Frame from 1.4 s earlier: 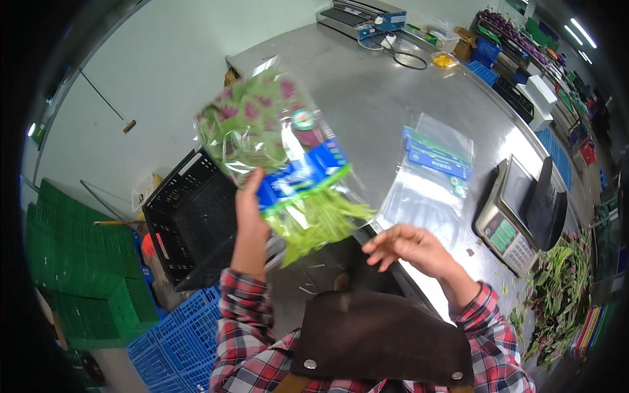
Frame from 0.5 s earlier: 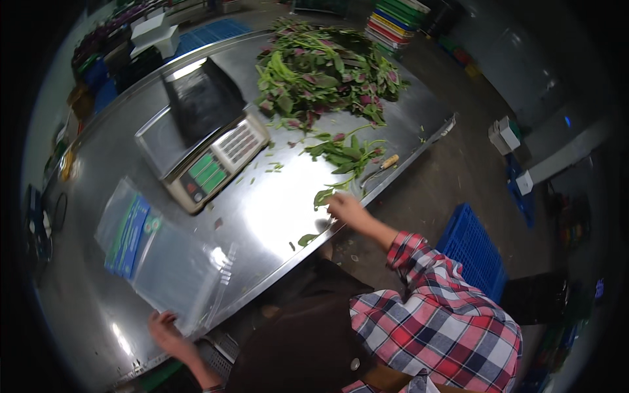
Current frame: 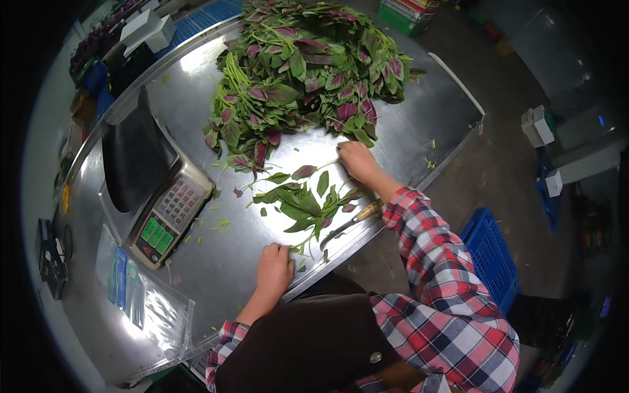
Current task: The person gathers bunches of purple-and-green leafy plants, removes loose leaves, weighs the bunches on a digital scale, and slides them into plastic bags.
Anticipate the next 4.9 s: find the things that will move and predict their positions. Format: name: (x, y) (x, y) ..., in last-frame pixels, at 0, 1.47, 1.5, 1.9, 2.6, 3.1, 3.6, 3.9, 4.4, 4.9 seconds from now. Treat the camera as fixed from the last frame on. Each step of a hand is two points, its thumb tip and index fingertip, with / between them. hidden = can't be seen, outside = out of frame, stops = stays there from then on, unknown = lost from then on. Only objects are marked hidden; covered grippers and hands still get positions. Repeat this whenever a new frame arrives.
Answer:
small bunch of leafy stems: (307, 208) (102, 122) (94, 116) (129, 141) (133, 145) stops
large bunch of purple-and-green leafy plants: (239, 103) (239, 103) (239, 103) (242, 114) (236, 145) (237, 133) (236, 160) (249, 158) (259, 202) (325, 185)
left hand: (289, 262)/(286, 252) (127, 165)/(137, 162) (122, 156)/(131, 155) (150, 169)/(136, 163) (230, 119)/(230, 120) (232, 120)/(211, 109) (232, 129)/(235, 126) (229, 129)/(233, 128) (248, 171)/(253, 163) (344, 187)/(336, 168)
right hand: (347, 156)/(344, 150) (285, 234)/(285, 219) (279, 220)/(280, 205) (247, 106)/(259, 93) (228, 133)/(237, 122) (212, 106)/(214, 101) (260, 66)/(270, 46) (276, 95)/(279, 93) (282, 207)/(280, 196) (333, 149)/(336, 135)

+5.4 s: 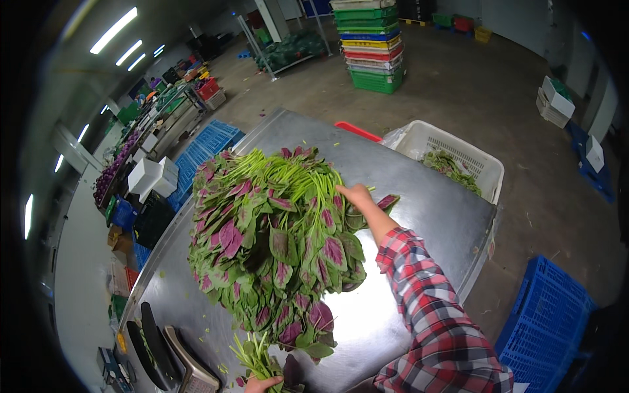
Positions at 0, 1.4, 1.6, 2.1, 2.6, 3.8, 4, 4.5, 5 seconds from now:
large bunch of purple-and-green leafy plants: (260, 371) (293, 336) (280, 347) outside outside outside outside outside outside
curved knife with wooden handle: outside outside outside outside outside (270, 374) (307, 388) (299, 377) outside
left hand: (282, 377)/(279, 366) (294, 320)/(299, 312) (281, 326)/(286, 318) (260, 360)/(266, 338) outside/(200, 390) (264, 379)/(264, 377) (264, 378)/(263, 374) outside unknown
right hand: (341, 189)/(350, 194) (376, 210)/(379, 216) (376, 201)/(378, 210) (280, 294)/(291, 283) outside/(195, 381) (290, 371)/(290, 367) (321, 384)/(322, 379) (309, 371)/(313, 362) outside

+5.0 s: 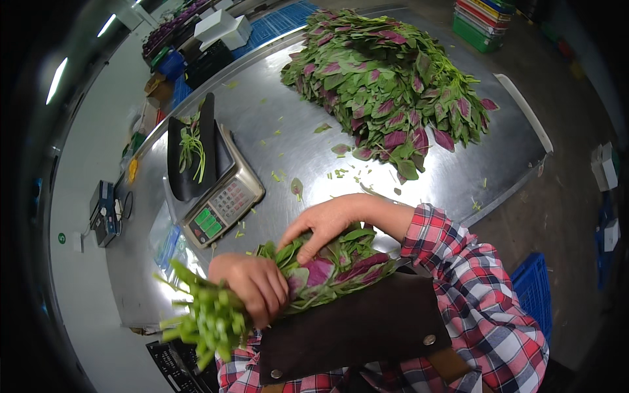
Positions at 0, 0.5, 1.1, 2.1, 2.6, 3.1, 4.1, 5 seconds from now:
large bunch of purple-and-green leafy plants: (280, 280) (290, 303) (222, 230) (298, 226) (270, 251) (243, 257) (269, 288) (279, 290)
left hand: (234, 330)/(261, 326) outside (180, 211)/(176, 204) (307, 243)/(292, 217) (266, 257)/(268, 231) (232, 267)/(247, 244) (271, 314)/(278, 302) (284, 308)/(287, 286)
right hand: (310, 261)/(283, 246) (297, 225)/(273, 222) (389, 176)/(387, 157) (316, 214)/(309, 201) (352, 215)/(347, 208) (353, 180)/(348, 175) (331, 227)/(324, 216) (340, 204)/(331, 206)

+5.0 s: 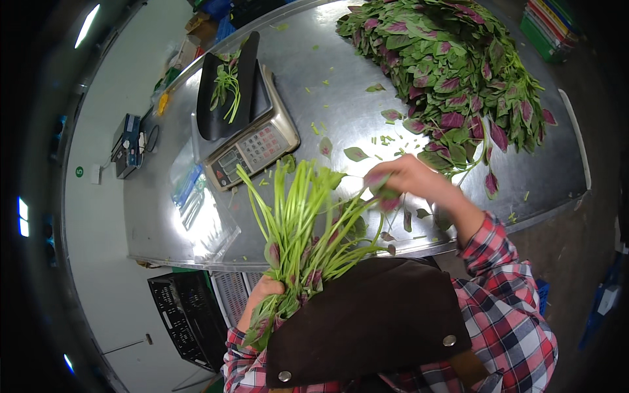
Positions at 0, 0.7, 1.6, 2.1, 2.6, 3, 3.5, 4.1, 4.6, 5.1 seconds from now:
large bunch of purple-and-green leafy plants: (295, 255) (282, 252) (298, 247) (305, 263) (322, 274) (322, 258) (306, 249) (314, 272) (318, 289) (302, 280)
left hand: (296, 278)/(303, 252) (276, 283)/(274, 240) (294, 291)/(264, 230) (317, 295)/(296, 223) (321, 307)/(337, 234) (312, 294)/(309, 238) (292, 286)/(301, 245) (310, 307)/(310, 255) (340, 310)/(331, 263) (307, 306)/(309, 263)
right hand: (381, 177)/(370, 176) (420, 198)/(415, 198) (343, 238)/(345, 237) (340, 251)/(338, 227) (357, 220)/(344, 207) (396, 171)/(386, 164) (349, 228)/(343, 221) (353, 230)/(348, 217) (352, 251)/(350, 240) (330, 213)/(330, 216)

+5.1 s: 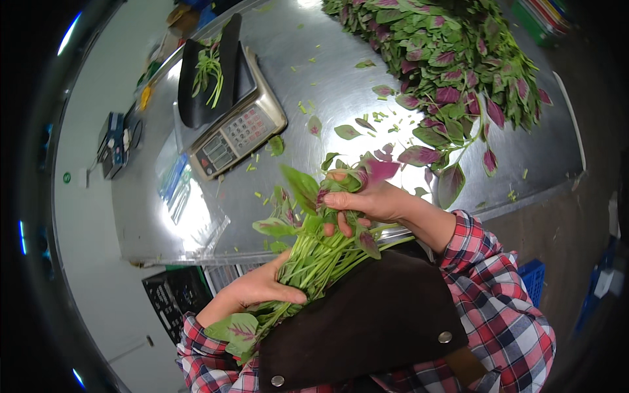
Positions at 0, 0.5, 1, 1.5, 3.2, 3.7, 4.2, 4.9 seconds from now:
large bunch of purple-and-green leafy plants: (300, 270) (258, 264) (247, 262) hidden hidden hidden (251, 308) (229, 293)
left hand: (307, 298)/(305, 250) (253, 293)/(273, 255) (235, 297)/(260, 259) unknown
right hand: (327, 194)/(326, 197) (298, 212)/(303, 206) (370, 120)/(371, 123) (325, 217)/(329, 213) (326, 168)/(317, 168) (324, 218)/(322, 216) (278, 256)/(260, 252) (272, 278)/(262, 266)

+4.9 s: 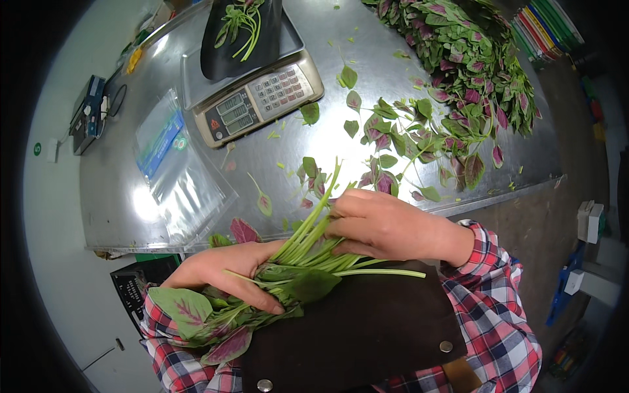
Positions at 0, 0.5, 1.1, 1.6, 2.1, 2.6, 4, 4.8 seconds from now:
large bunch of purple-and-green leafy plants: (275, 280) (270, 269) (279, 271) (326, 238) (371, 190) (357, 197) (439, 58) (330, 164)
left hand: (281, 314)/(319, 263) (272, 300)/(311, 247) (272, 301)/(315, 259) (328, 246)/(367, 243) (349, 265)/(351, 257) (356, 253)/(363, 247) (283, 137)/(281, 156) (364, 246)/(366, 228)
right hand: (341, 251)/(334, 233) (315, 236)/(311, 222) (408, 116)/(404, 97) (380, 295)/(369, 253) (392, 269)/(380, 250) (377, 250)/(369, 239) (414, 113)/(412, 127) (331, 230)/(340, 210)

